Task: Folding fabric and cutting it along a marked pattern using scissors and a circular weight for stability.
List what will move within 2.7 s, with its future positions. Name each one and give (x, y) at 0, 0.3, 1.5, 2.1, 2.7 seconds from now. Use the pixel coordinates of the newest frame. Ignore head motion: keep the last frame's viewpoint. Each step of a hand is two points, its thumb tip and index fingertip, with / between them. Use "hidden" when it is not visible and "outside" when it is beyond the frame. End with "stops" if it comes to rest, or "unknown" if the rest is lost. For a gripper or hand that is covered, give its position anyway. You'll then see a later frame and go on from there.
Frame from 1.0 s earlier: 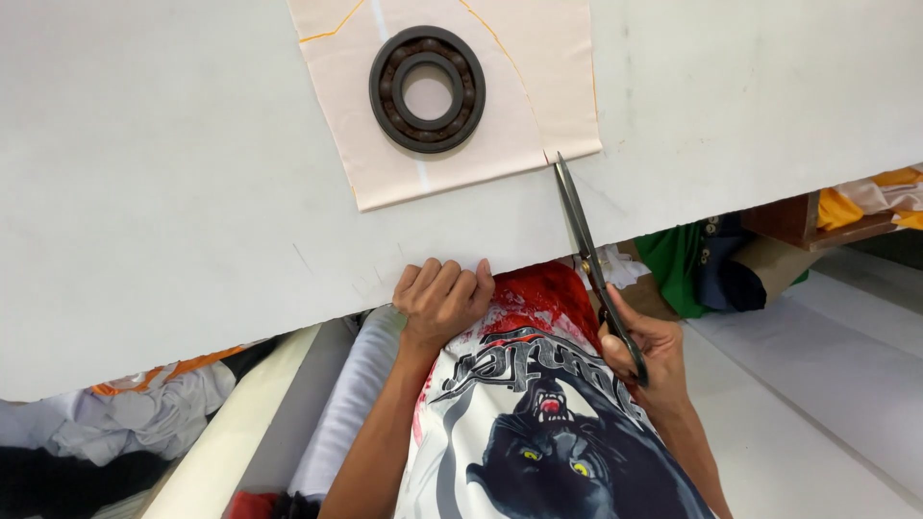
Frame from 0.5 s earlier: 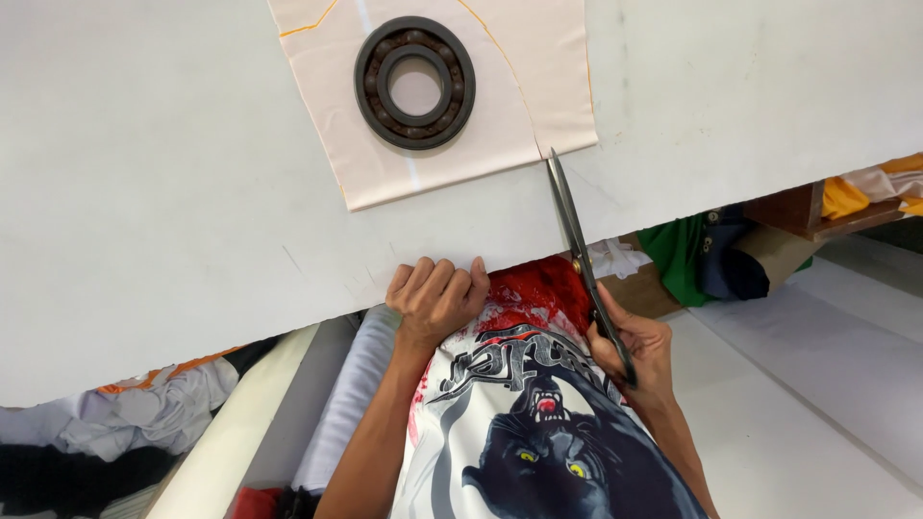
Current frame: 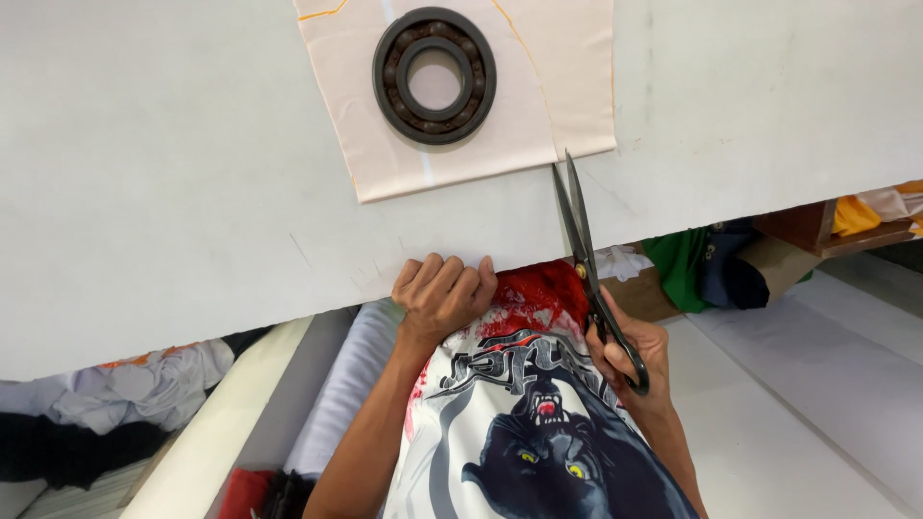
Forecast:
large black tailor scissors: (588, 270) (584, 253) (588, 224) (589, 210) (586, 197)
right hand: (604, 349)/(600, 292) (587, 333)/(590, 277) (592, 305)/(601, 252) (595, 296)/(603, 240) (596, 285)/(606, 223)

